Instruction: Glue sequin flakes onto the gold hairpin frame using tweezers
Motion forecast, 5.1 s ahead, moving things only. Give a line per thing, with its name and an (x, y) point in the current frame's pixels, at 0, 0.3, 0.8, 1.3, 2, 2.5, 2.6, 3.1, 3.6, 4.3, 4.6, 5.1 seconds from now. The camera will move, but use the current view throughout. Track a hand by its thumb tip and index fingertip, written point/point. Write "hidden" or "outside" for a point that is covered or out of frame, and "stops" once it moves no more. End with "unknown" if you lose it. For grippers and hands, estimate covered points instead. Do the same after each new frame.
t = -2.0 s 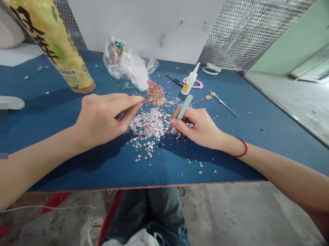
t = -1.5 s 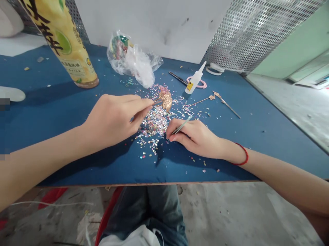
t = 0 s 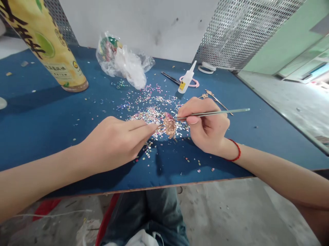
gold hairpin frame with pink sequins: (169, 126) (170, 128) (171, 131) (171, 131) (171, 131) (170, 132) stops
mint green tweezers: (213, 113) (210, 120) (204, 127) (204, 123) (201, 130) (200, 123) (200, 118) (196, 117) (195, 120) (194, 118) (196, 117) (199, 113)
left hand: (148, 133)/(153, 132) (149, 135)/(153, 135) (148, 136)/(151, 137) (149, 136)/(152, 138) (149, 136)/(153, 137) (150, 136)/(152, 137) (150, 136)/(151, 137) (152, 137)/(152, 138) (150, 137)/(162, 135) (150, 137)/(162, 134) stops
right hand: (190, 119)/(178, 121) (184, 126)/(176, 126) (176, 131)/(171, 130) (183, 130)/(174, 128) (176, 137)/(171, 133) (180, 130)/(171, 128) (180, 125)/(172, 125) (179, 124)/(171, 127) (177, 128)/(170, 130) (179, 125)/(170, 129) (180, 125)/(171, 128) (185, 120)/(174, 125)

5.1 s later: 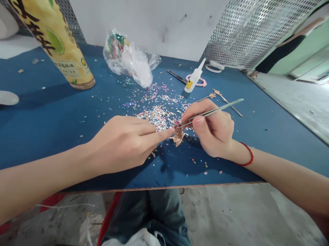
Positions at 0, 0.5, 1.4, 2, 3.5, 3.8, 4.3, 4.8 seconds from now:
gold hairpin frame with pink sequins: (178, 134) (177, 133) (178, 131) (177, 133) (178, 130) (177, 127) (165, 114) (160, 110)
mint green tweezers: (211, 112) (222, 91) (195, 117) (200, 120) (201, 116) (207, 104) (221, 94) (198, 106)
left hand: (157, 137)/(171, 134) (156, 135)/(172, 130) (160, 134)/(165, 132) (162, 136)/(165, 134) (161, 134)/(164, 131) (160, 133)/(163, 130) (151, 118)/(154, 117) (147, 113)/(149, 113)
right hand: (196, 119)/(183, 124) (209, 96)/(197, 109) (176, 113)/(187, 131) (173, 126)/(179, 131) (175, 120)/(175, 126) (187, 98)/(177, 114) (202, 79)/(202, 110) (175, 114)/(182, 118)

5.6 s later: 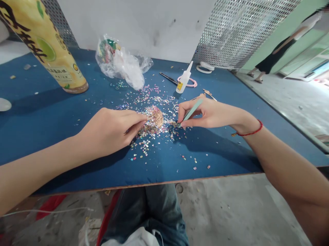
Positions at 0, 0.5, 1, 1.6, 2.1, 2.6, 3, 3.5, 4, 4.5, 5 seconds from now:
gold hairpin frame with pink sequins: (156, 118) (157, 120) (158, 120) (164, 127) (165, 129) (166, 130) (163, 127) (164, 129) (165, 130) stops
mint green tweezers: (191, 112) (188, 112) (190, 112) (191, 101) (187, 102) (186, 103) (186, 105) (185, 105) (185, 106) (188, 115) (198, 110)
left hand: (143, 123)/(145, 121) (143, 124)/(145, 125) (144, 124)/(144, 126) (148, 133)/(149, 133) (149, 133)/(151, 133) (149, 134)/(151, 134) (147, 132)/(149, 132) (147, 133)/(149, 133) (147, 133)/(148, 135) (147, 134)/(150, 135) (149, 135)/(152, 137)
right hand: (180, 126)/(183, 125) (177, 126)/(181, 125) (177, 126)/(183, 125) (175, 110)/(184, 106) (171, 112)/(177, 104) (169, 113)/(177, 107) (170, 114)/(178, 110) (168, 115)/(176, 112) (168, 116)/(173, 113) (168, 125)/(169, 125) (174, 120)/(175, 119)

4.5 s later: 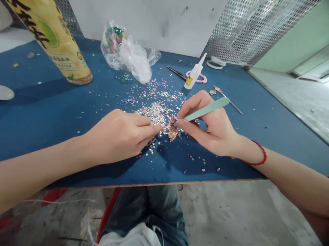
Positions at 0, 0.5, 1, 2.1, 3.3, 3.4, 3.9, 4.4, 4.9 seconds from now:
gold hairpin frame with pink sequins: (173, 128) (173, 130) (178, 130) (175, 132) (176, 134) (176, 134) (176, 135) (175, 135) (181, 130)
mint green tweezers: (202, 112) (217, 107) (207, 108) (198, 121) (199, 121) (198, 121) (197, 122) (195, 122) (220, 103)
left hand: (154, 130)/(156, 132) (157, 132)/(159, 134) (157, 131)/(160, 133) (158, 134)/(156, 138) (158, 137)/(158, 140) (158, 136)/(157, 140) (158, 136)/(157, 139) (159, 137)/(157, 141) (160, 131)/(165, 131)
right hand: (178, 122)/(180, 122) (186, 117)/(187, 116) (184, 106)/(178, 114) (177, 131)/(183, 134) (178, 129)/(181, 134) (178, 130)/(181, 134) (177, 131)/(182, 135) (176, 132)/(182, 136) (202, 84)/(186, 107)

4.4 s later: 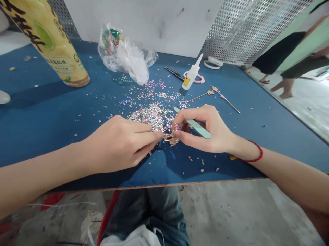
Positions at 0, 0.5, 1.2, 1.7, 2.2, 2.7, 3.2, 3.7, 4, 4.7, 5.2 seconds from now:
gold hairpin frame with pink sequins: (173, 137) (178, 131) (179, 131) (167, 115) (166, 113) (166, 114) (159, 105) (159, 107) (159, 108) (162, 133) (160, 135)
mint green tweezers: (193, 123) (217, 103) (207, 97) (208, 92) (204, 98) (189, 106) (180, 114) (177, 117) (188, 109) (219, 121) (216, 140)
left hand: (157, 138)/(155, 142) (158, 132)/(162, 133) (154, 129)/(163, 132) (142, 109)/(154, 113) (141, 108)/(150, 111) (140, 107)/(149, 111) (131, 102)/(145, 106) (136, 102)/(146, 107) (133, 104)/(146, 108) (140, 111)/(150, 127) (134, 112)/(150, 128)
right hand: (174, 133)/(179, 137) (198, 85)/(183, 108) (224, 66)/(178, 99) (184, 100)/(181, 114) (188, 113)/(192, 116) (174, 117)/(177, 122) (165, 123)/(172, 129) (163, 127)/(170, 130) (170, 118)/(176, 126) (186, 132)/(183, 134) (179, 147)/(181, 149)

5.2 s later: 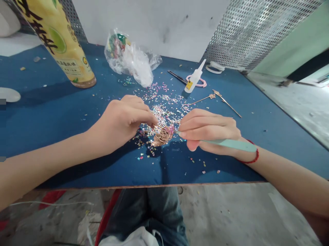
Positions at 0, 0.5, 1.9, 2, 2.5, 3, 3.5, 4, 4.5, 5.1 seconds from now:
gold hairpin frame with pink sequins: (163, 136) (163, 138) (160, 151) (160, 151) (160, 151) (162, 150) (162, 149) (162, 147) (163, 145) (164, 145)
mint green tweezers: (218, 141) (220, 147) (215, 147) (215, 147) (213, 149) (213, 137) (209, 132) (208, 128) (223, 102) (215, 129)
left hand: (139, 113)/(153, 128) (138, 114)/(154, 130) (150, 119)/(156, 139) (150, 119)/(156, 140) (154, 122)/(156, 139) (148, 120)/(157, 139) (150, 119)/(157, 137) (153, 121)/(158, 136) (152, 121)/(158, 134) (145, 120)/(157, 133)
right hand: (183, 148)/(184, 150) (184, 152)/(183, 152) (185, 161)/(180, 156) (186, 159)/(180, 155) (185, 158)/(179, 154) (192, 148)/(180, 149) (190, 147)/(180, 146) (191, 144)/(180, 142) (208, 110)/(198, 117) (191, 143)/(180, 143)

